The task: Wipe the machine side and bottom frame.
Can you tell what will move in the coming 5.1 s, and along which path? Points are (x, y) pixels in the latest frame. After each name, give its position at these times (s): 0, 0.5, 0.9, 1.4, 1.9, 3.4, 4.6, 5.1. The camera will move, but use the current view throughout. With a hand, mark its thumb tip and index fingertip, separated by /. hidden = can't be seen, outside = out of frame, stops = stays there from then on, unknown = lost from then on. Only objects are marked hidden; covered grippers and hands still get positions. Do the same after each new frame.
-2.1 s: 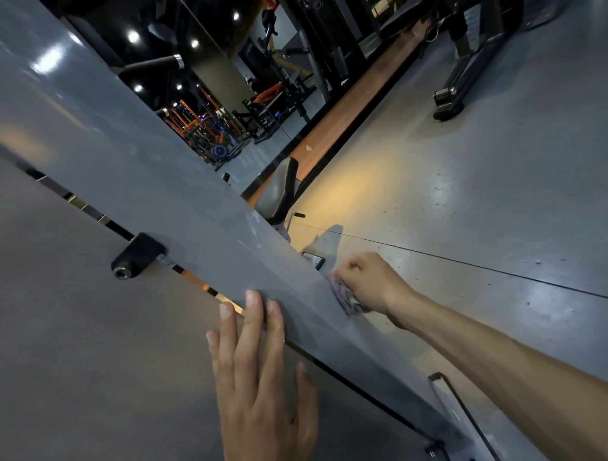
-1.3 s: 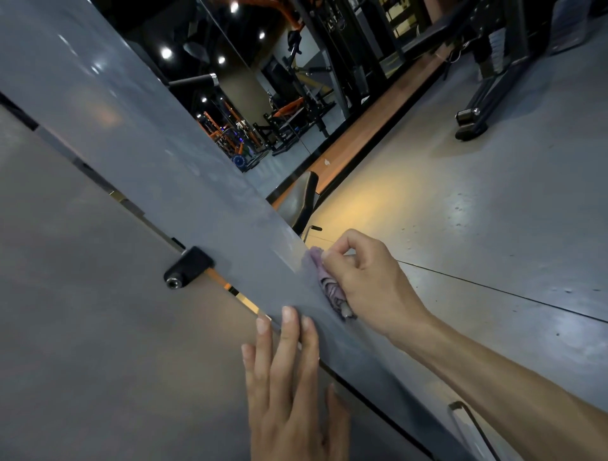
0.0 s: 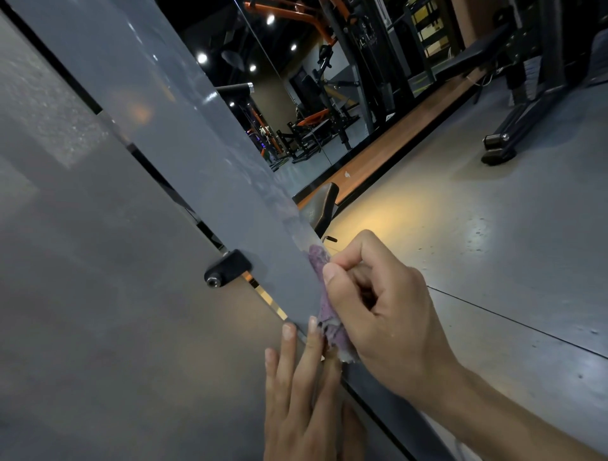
purple cleaning cloth: (329, 306) (322, 295) (346, 318) (349, 301) (338, 263) (315, 252) (299, 219) (304, 214)
left hand: (337, 391)/(333, 338) (336, 390)/(332, 337) (339, 395)/(330, 334) (338, 393)/(331, 334) (340, 393)/(332, 333) (316, 350)/(296, 292) (310, 349)/(299, 290) (309, 352)/(296, 289)
right hand: (329, 265)/(343, 289) (324, 259)/(339, 280) (346, 278)/(351, 297) (346, 275)/(344, 283) (337, 242)/(328, 246) (312, 221)/(308, 230) (316, 226)/(293, 204) (318, 216)/(296, 199)

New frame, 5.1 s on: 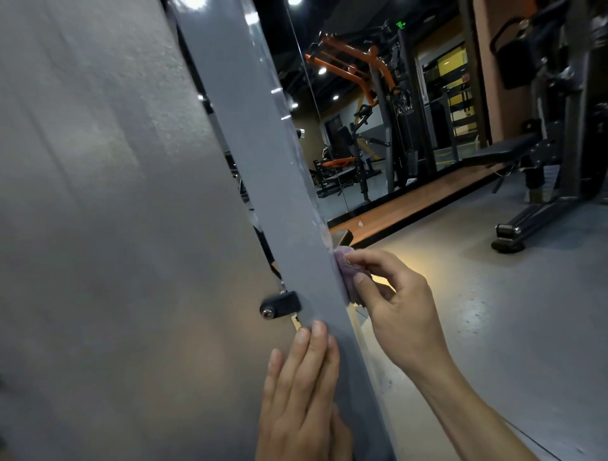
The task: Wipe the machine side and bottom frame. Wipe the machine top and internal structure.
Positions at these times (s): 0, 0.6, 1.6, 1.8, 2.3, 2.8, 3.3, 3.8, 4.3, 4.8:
purple cleaning cloth: (348, 272) (360, 309) (326, 282) (331, 298) (335, 316) (316, 283) (300, 259) (291, 239) (287, 235) (293, 259)
left hand: (327, 398)/(331, 338) (283, 364)/(294, 304) (253, 265)/(231, 193) (252, 262)/(230, 192) (253, 264)/(230, 193) (253, 265)/(229, 192) (250, 267)/(226, 190) (247, 266)/(224, 190) (247, 266)/(226, 192) (248, 272)/(227, 191)
right hand: (358, 276)/(345, 258) (365, 308)/(354, 294) (324, 303)/(317, 290) (328, 319)/(324, 304) (332, 340)/(330, 329) (314, 303)/(306, 294) (299, 281)/(284, 265) (294, 260)/(275, 249) (288, 257)/(271, 252) (295, 286)/(268, 281)

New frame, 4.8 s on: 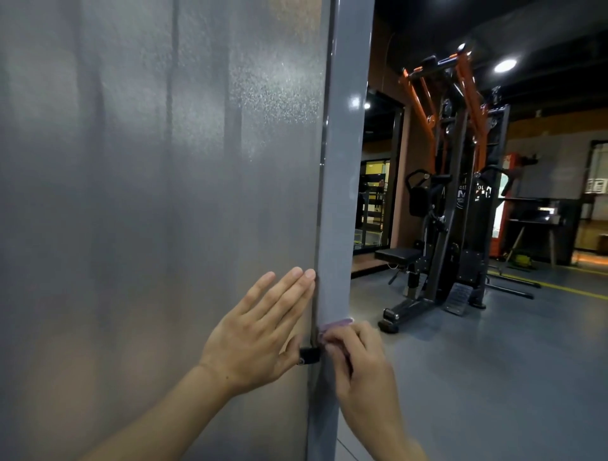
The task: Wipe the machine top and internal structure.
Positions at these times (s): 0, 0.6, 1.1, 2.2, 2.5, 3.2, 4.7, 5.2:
purple cleaning cloth: (335, 331) (333, 322) (334, 316) (322, 324) (291, 304) (269, 158) (250, 149) (208, 193)
left hand: (294, 330)/(305, 277) (294, 336)/(304, 279) (290, 343)/(304, 283) (294, 318)/(298, 335) (289, 299)/(284, 287) (200, 231)/(198, 231) (154, 221)/(156, 214) (237, 213)/(223, 183)
right hand: (329, 347)/(321, 342) (329, 338)/(321, 336) (327, 332)/(320, 329) (335, 291)/(331, 279) (306, 285)/(307, 265) (263, 172)/(268, 167) (239, 156)/(237, 157) (219, 169)/(195, 215)

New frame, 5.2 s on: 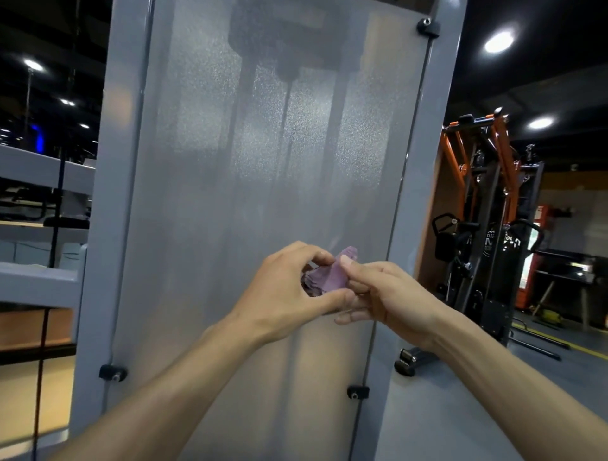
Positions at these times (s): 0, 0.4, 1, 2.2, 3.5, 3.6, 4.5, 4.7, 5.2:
purple cleaning cloth: (331, 275) (345, 285) (355, 337) (307, 301) (297, 261) (259, 284) (270, 275) (303, 243) (225, 232)
left hand: (353, 293)/(337, 266) (320, 258)/(330, 270) (358, 314)/(349, 306) (305, 297)/(302, 296) (275, 310)/(286, 268) (268, 319)/(287, 297) (244, 322)/(264, 267) (222, 311)/(244, 267) (200, 318)/(224, 275)
right hand: (341, 260)/(321, 289) (360, 287)/(347, 299) (360, 303)/(343, 316) (318, 296)/(312, 296) (292, 260)/(294, 254) (259, 292)/(253, 281) (270, 276)/(266, 269) (298, 238)/(300, 236) (224, 233)/(227, 232)

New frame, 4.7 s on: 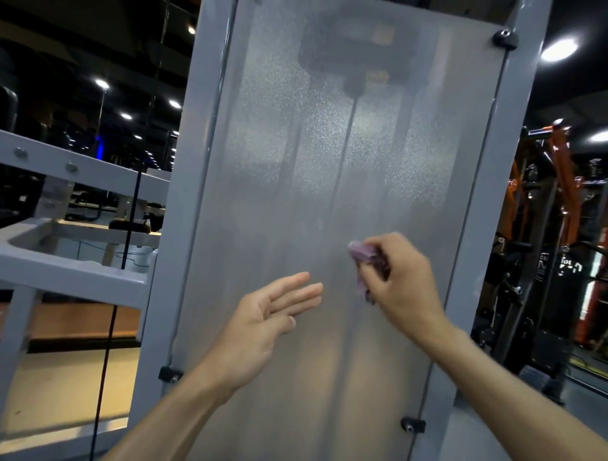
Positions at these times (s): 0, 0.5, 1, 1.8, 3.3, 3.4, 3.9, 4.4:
purple cleaning cloth: (367, 261) (287, 246) (318, 169) (192, 324) (422, 211) (447, 163) (437, 166) (333, 255)
left hand: (283, 327)/(307, 283) (260, 331)/(284, 289) (242, 341)/(269, 317) (177, 377)/(195, 378) (327, 321)/(356, 303) (327, 315)/(359, 291) (299, 312)/(328, 288) (257, 319)/(286, 291)
right hand: (362, 256)/(364, 254) (287, 247)/(288, 246) (322, 173)/(319, 168) (199, 314)/(197, 316) (437, 209)/(423, 204) (458, 167)/(446, 162) (451, 165)/(435, 165) (344, 251)/(335, 250)

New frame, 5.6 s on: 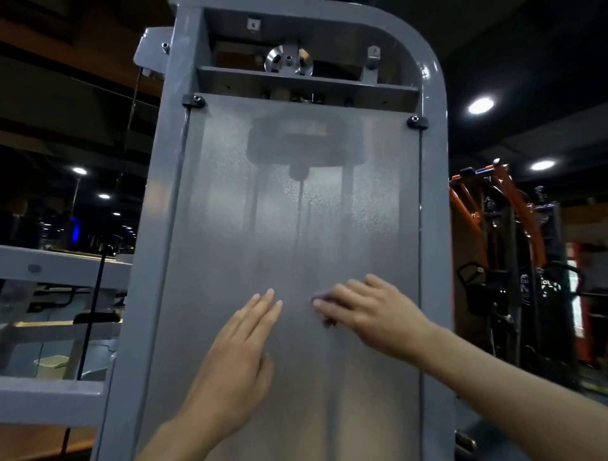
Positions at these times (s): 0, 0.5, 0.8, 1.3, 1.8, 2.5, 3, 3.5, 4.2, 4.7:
purple cleaning cloth: (325, 308) (351, 376) (387, 400) (454, 439) (442, 381) (451, 390) (442, 362) (445, 326) (442, 341) (438, 305)
left hand: (260, 360)/(279, 303) (329, 338)/(346, 285) (358, 337)/(376, 287) (373, 358)/(389, 307) (378, 367)/(386, 312) (403, 369)/(407, 324) (405, 322)/(414, 286) (383, 300)/(412, 270) (385, 302)/(412, 272) (387, 282)/(407, 248)
right hand: (337, 307)/(321, 302) (359, 383)/(346, 372) (406, 408)/(398, 406) outside/(451, 454) (450, 384)/(439, 372) (462, 401)/(445, 390) (448, 376)/(441, 360) (456, 339)/(444, 321) (458, 346)/(442, 342) (453, 304)/(439, 309)

